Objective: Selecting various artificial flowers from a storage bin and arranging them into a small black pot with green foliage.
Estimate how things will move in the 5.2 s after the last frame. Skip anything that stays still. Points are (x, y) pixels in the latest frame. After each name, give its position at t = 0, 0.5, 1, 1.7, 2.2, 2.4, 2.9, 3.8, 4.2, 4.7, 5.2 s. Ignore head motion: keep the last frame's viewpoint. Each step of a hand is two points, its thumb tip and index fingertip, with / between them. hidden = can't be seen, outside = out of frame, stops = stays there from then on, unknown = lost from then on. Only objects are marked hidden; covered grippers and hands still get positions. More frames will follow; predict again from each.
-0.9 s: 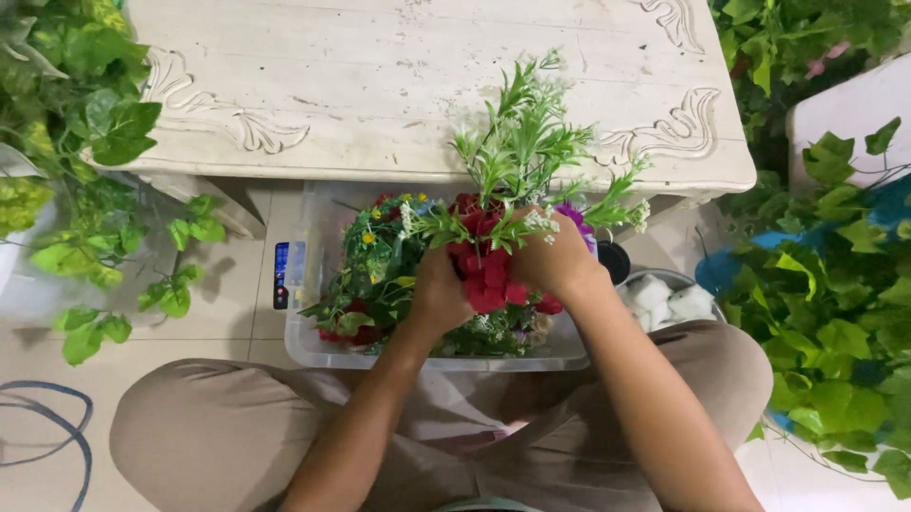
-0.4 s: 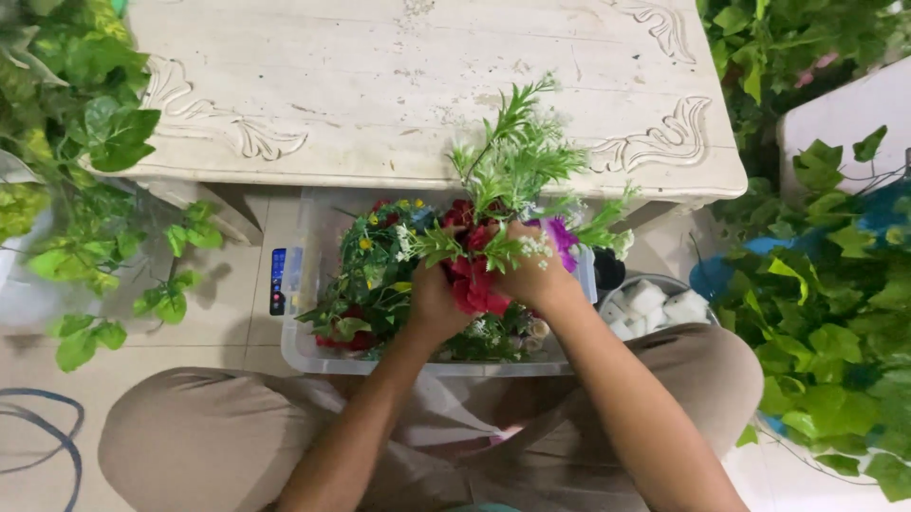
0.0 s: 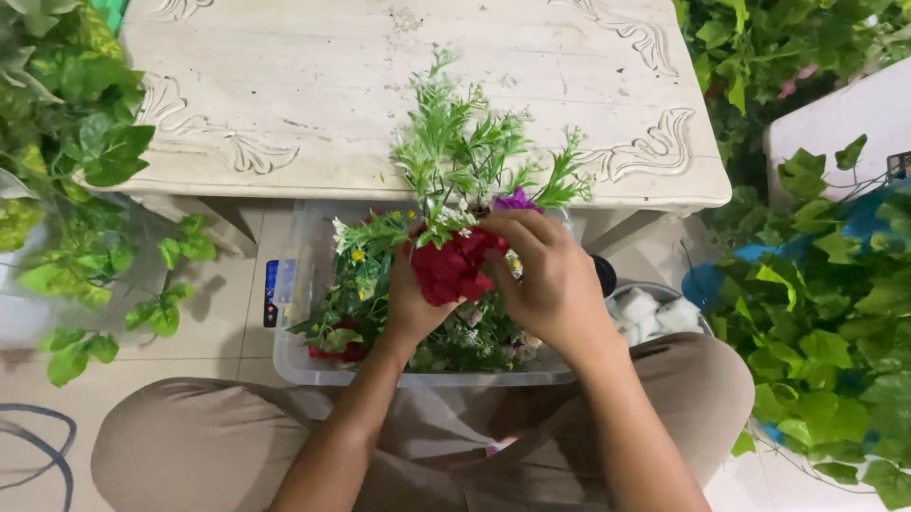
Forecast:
black pot arrangement of red and purple flowers with green foliage: (467, 228) (466, 223) (466, 224) (464, 222) (449, 215) (449, 208) (474, 189) (464, 170) stops
left hand: (475, 286)/(432, 225) (446, 249)/(453, 236) (464, 268)/(455, 240) (458, 270)/(443, 243) (479, 278)/(451, 242) (486, 273)/(432, 230) (460, 265)/(404, 205) (451, 228)/(408, 196) (460, 202)/(394, 179) (459, 202)/(453, 187) (459, 215)/(448, 185)
right hand: (492, 258)/(479, 225) (435, 282)/(448, 257) (438, 268)/(443, 233) (444, 260)/(441, 234) (489, 268)/(481, 250) (492, 262)/(510, 237) (487, 243)/(514, 211) (477, 230)/(508, 204) (467, 224)/(503, 193) (472, 218)/(465, 193) (479, 211)/(479, 195)

